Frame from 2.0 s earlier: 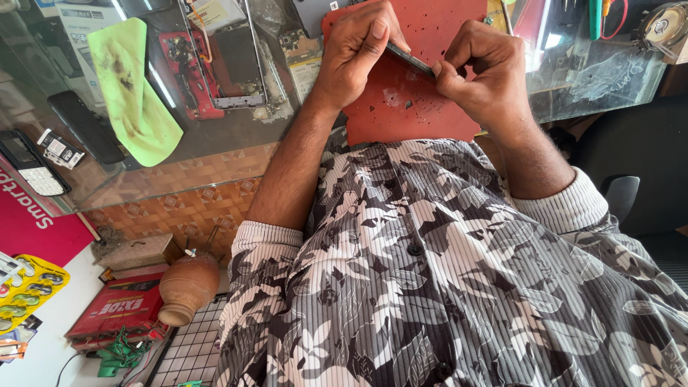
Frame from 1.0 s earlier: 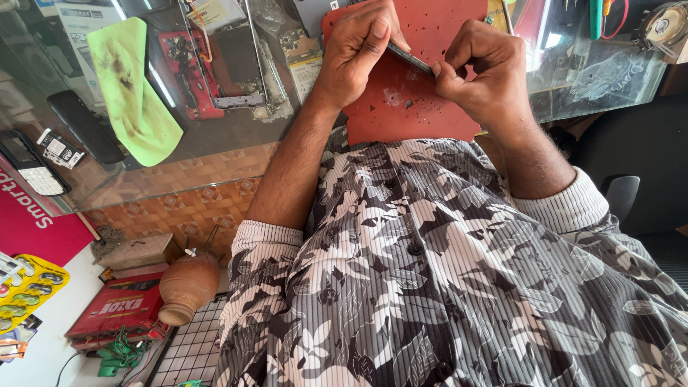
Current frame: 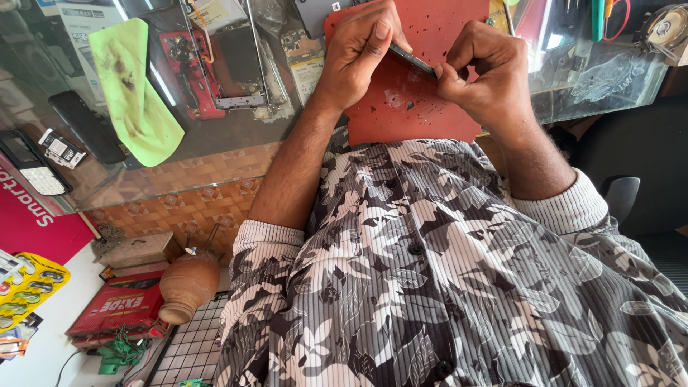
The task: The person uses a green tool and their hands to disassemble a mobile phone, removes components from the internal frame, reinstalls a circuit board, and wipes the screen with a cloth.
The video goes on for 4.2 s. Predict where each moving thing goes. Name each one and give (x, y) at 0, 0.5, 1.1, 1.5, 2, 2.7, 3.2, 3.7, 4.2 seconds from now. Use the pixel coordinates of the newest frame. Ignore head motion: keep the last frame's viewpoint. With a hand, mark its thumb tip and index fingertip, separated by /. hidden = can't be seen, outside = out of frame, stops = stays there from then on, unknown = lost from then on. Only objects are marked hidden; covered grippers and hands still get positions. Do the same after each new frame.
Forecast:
black Vivo smartphone without back cover: (414, 62) (413, 62) (413, 61) (412, 60) (413, 61) (412, 62) (413, 59) (422, 50) (436, 65)
left hand: (387, 25)/(397, 53) (388, 25)/(396, 53) (388, 23)/(393, 52) (386, 24)/(395, 52) (386, 25)/(398, 54) (386, 26)/(398, 55) (386, 22)/(398, 52) (365, 5)/(407, 16) (418, 59)/(424, 26)
right hand: (440, 69)/(456, 79) (439, 70)/(456, 80) (440, 70)/(457, 79) (440, 70)/(456, 79) (440, 70)/(456, 80) (438, 71)/(454, 77) (441, 66)/(455, 74) (441, 71)/(451, 55) (456, 102)/(452, 87)

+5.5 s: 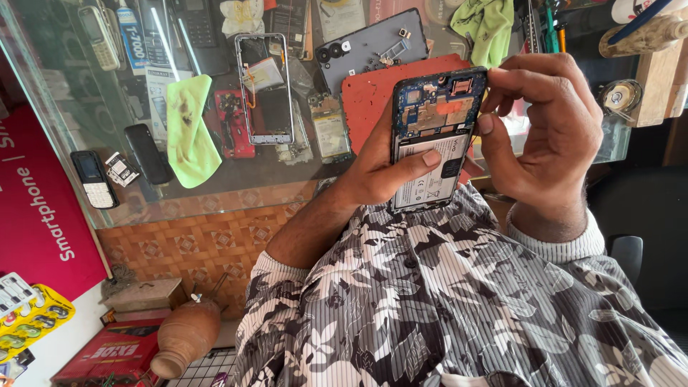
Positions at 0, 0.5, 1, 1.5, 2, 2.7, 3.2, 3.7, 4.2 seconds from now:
black Vivo smartphone without back cover: (433, 140) (440, 133) (444, 135) (458, 155) (464, 160) (457, 155) (455, 143) (462, 146) (479, 149)
left hand: (435, 154)/(443, 87) (444, 158)/(441, 100) (445, 157)/(439, 107) (457, 173)/(459, 131) (463, 179)/(463, 136) (459, 172)/(458, 130) (448, 166)/(443, 114) (445, 171)/(448, 122) (443, 176)/(462, 127)
right hand: (487, 106)/(499, 75) (470, 129)/(489, 110) (469, 140)/(490, 118) (476, 152)/(485, 122) (473, 156)/(484, 127) (477, 157)/(493, 127) (474, 146)/(492, 120) (463, 154)/(484, 122) (460, 166)/(491, 125)

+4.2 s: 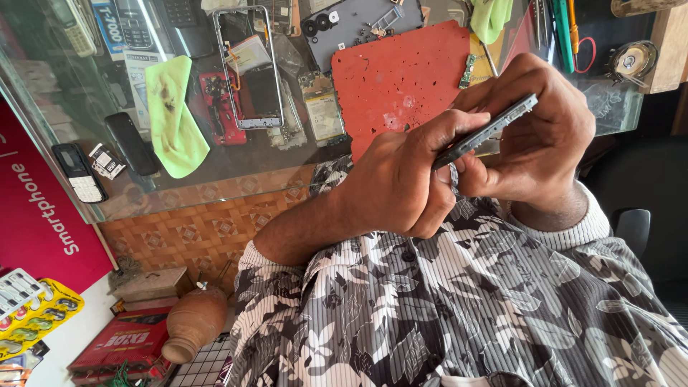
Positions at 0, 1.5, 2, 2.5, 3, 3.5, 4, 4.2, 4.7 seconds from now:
black Vivo smartphone without back cover: (479, 134) (418, 113) (419, 113) (420, 113) (416, 114) (411, 112) (414, 109) stops
left hand: (440, 165)/(461, 112) (395, 132)/(390, 118) (398, 131)/(393, 118) (398, 127)/(396, 116) (396, 125)/(400, 110) (396, 118)/(400, 102) (397, 115)/(401, 101) stops
right hand: (458, 154)/(493, 105) (467, 130)/(436, 113) (468, 131)/(436, 114) (472, 131)/(437, 112) (428, 119)/(425, 112) (439, 111)/(435, 106) (437, 111)/(439, 106) (436, 110)/(439, 106) (438, 107)/(445, 107)

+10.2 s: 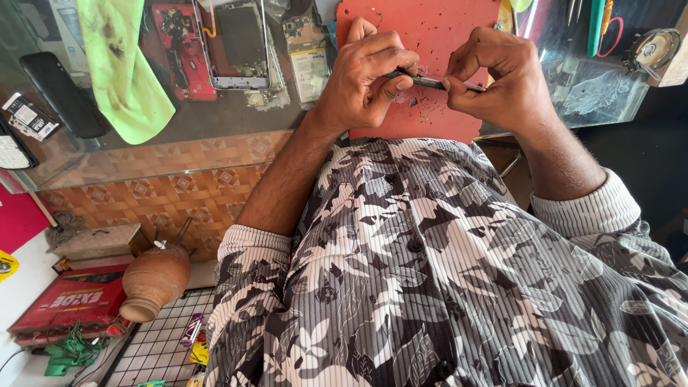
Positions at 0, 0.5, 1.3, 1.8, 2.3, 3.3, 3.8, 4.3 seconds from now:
black Vivo smartphone without back cover: (431, 82) (432, 83) (433, 83) (439, 83) (440, 37) (431, 35) (453, 63) (422, 78)
left hand: (414, 86)/(416, 69) (414, 87)/(417, 68) (414, 87)/(414, 71) (416, 81)/(412, 71) (380, 35)/outside (367, 44)/outside (416, 90)/(426, 11) (344, 50)/outside
right hand: (452, 85)/(466, 86) (451, 85)/(466, 86) (452, 85)/(466, 86) (462, 87)/(456, 71) (473, 61)/(458, 50) (442, 123)/(441, 109) (474, 124)/(456, 128) (487, 81)/(485, 87)

